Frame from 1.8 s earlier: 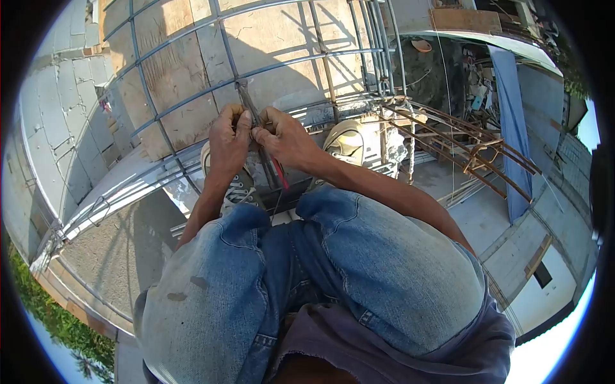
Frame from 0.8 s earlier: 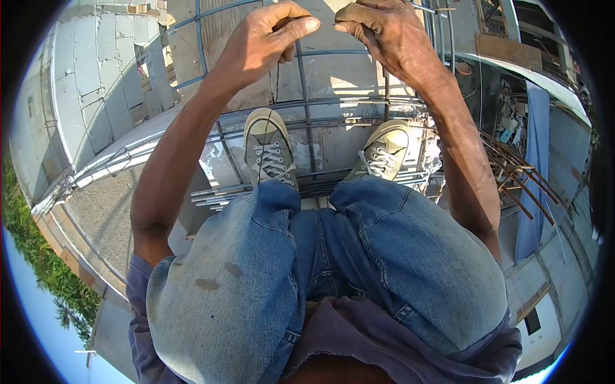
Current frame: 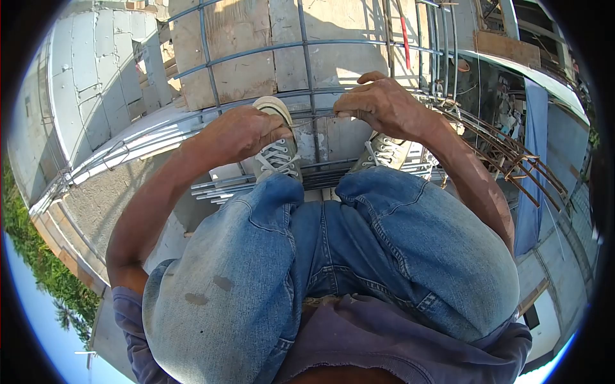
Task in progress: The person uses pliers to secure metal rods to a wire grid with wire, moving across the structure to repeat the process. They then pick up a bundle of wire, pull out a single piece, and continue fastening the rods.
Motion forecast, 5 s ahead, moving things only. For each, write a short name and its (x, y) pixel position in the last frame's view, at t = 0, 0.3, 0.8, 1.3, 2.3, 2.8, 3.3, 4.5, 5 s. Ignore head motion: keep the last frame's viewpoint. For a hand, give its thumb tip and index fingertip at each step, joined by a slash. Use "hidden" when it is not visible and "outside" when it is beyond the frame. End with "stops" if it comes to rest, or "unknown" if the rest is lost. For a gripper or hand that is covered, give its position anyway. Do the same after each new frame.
thin piece of tie wire: (309, 117) (304, 159) (253, 124) (273, 116) (287, 98) (419, 77) (431, 64) (449, 62) (467, 55)
left hand: (288, 137)/(270, 133) (287, 168)/(281, 164) (245, 132)/(250, 127) (264, 121)/(272, 114) (276, 101)/(286, 99) (413, 81)/(416, 83) (423, 75)/(424, 75) (445, 62)/(437, 61) (470, 43)/(468, 43)
right hand: (347, 115)/(338, 110) (337, 152)/(329, 149) (384, 73)/(383, 59) (361, 81)/(361, 58) (369, 44)/(394, 33) (464, 32)/(463, 31) (449, 45)/(450, 48) (453, 53)/(454, 55) (450, 61)/(448, 55)

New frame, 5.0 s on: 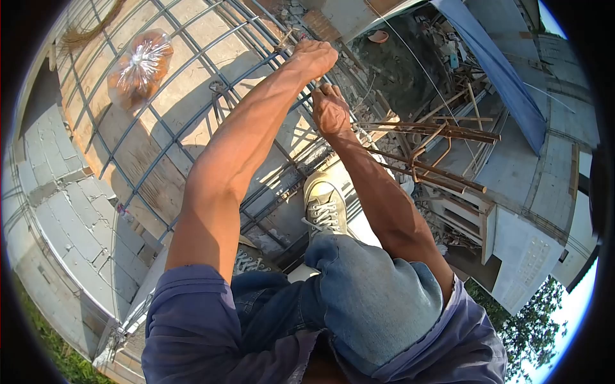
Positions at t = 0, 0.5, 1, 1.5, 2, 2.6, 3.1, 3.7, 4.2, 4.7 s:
red-handled pliers: (221, 101) (221, 101) (221, 101) (226, 104) (487, 4) (351, 88) (349, 96) (347, 96) (342, 95) (348, 88)
thin piece of tie wire: (327, 77) (357, 80) (338, 117) (319, 103) (303, 92) (314, 97) (311, 99) (310, 99) (312, 97) (314, 91)
left hand: (320, 64)/(320, 64) (384, 103)/(380, 96) (362, 157)/(363, 139) (228, 115)/(227, 116) (302, 91)/(300, 96) (312, 104)/(314, 105) (308, 104)/(313, 103) (311, 103)/(316, 101) (315, 101)/(320, 100) (318, 79)/(333, 85)
right hand: (316, 99)/(313, 93) (308, 98)/(316, 97) (310, 93)/(314, 101) (233, 162)/(243, 129) (516, 78)/(493, 47) (380, 96)/(375, 94) (379, 103)/(369, 104) (370, 103)/(364, 104) (353, 92)/(354, 96) (339, 83)/(347, 90)

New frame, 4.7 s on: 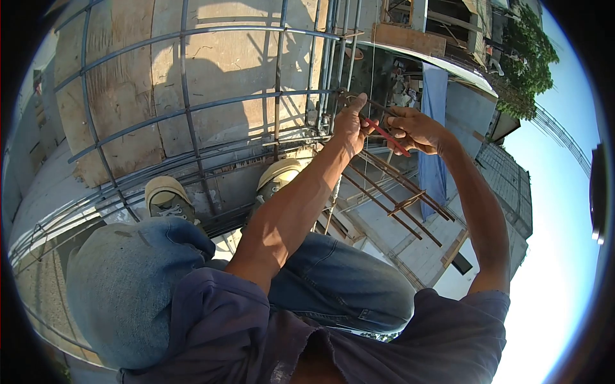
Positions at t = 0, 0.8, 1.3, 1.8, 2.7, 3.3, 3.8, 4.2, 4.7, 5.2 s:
red-handled pliers: (375, 117) (383, 95) (378, 105) (386, 82) (385, 112) (376, 89) (362, 91) (300, 121) (282, 118) (298, 119)
thin piece of tie wire: (346, 96) hidden hidden hidden hidden hidden hidden (247, 27) (224, 33) (235, 28)
left hand: (361, 93)/(362, 103) (368, 80)/(374, 85) (371, 88)/(376, 90) (377, 82)/(378, 83) (361, 84)/(371, 95) (347, 62)/(365, 70) (283, 29)/(314, 28) (252, 31)/(253, 32) (227, 35)/(226, 37) (230, 30)/(231, 37)
right hand: (387, 118)/(383, 125) (403, 100)/(404, 93) (387, 128)/(398, 134) (408, 90)/(399, 81) (384, 125)/(386, 135) (360, 95)/(359, 59) (320, 116)/(347, 61) (266, 107)/(264, 67) (257, 110)/(253, 75) (282, 91)/(279, 86)

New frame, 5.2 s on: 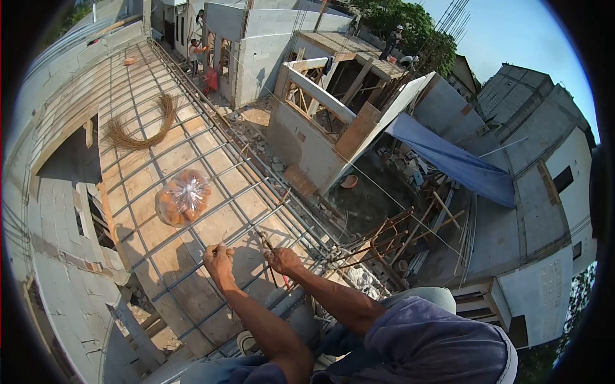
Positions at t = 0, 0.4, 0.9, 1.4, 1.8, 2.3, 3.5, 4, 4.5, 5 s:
thin piece of tie wire: (223, 242) (245, 230) (264, 223) (270, 225) (274, 218) (282, 218) (283, 220) (275, 225) (214, 233) (215, 209)
left hand: (222, 244)/(225, 246) (240, 234)/(242, 239) (264, 228)/(268, 231) (272, 234)/(274, 241) (272, 228)/(277, 225) (283, 231)/(288, 228) (277, 234)/(282, 231) (274, 237)/(279, 235) (220, 238)/(223, 233) (217, 209)/(221, 208)
right hand: (270, 253)/(271, 253) (252, 218)/(250, 215) (266, 209)/(262, 218) (265, 211)/(269, 220) (270, 201)/(271, 209) (283, 195)/(284, 201) (287, 189)/(290, 191) (279, 197)/(292, 190) (276, 233)/(278, 232) (274, 240)/(279, 236)

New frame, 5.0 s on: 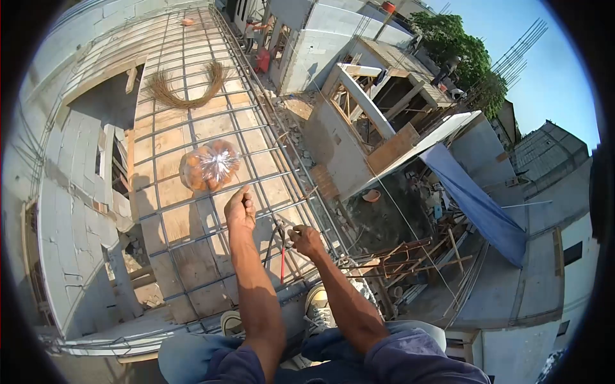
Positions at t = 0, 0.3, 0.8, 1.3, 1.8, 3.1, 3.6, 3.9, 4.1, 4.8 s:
thin piece of tie wire: (240, 185) (201, 123) (241, 215) (291, 200) (306, 198) hidden hidden hidden hidden hidden
left hand: (243, 186)/(246, 186) (207, 124)/(208, 133) (248, 212)/(251, 211) (289, 208)/(294, 206) (313, 219)/(314, 218) outside unknown
right hand: (289, 232)/(295, 230) (287, 228)/(290, 227) (283, 233)/(290, 234) (299, 179)/(289, 190) (313, 188)/(307, 207) unknown

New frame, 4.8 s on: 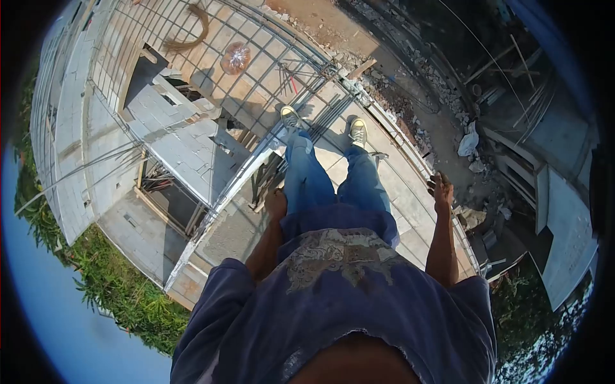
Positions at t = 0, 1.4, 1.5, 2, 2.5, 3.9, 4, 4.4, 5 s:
left hand: (279, 191)/(280, 190) (287, 213)/(290, 213) (288, 200)/(290, 200) (298, 148)/(295, 146) (300, 134)/(299, 135) (296, 141)/(294, 141) (295, 142)/(293, 142) (295, 138)/(294, 138) (296, 133)/(292, 138)
right hand: (436, 174)/(436, 170) (372, 145)/(373, 139) (358, 136)/(357, 131) (333, 107)/(329, 105) (342, 97)/(339, 93) (365, 110)/(370, 115) stops

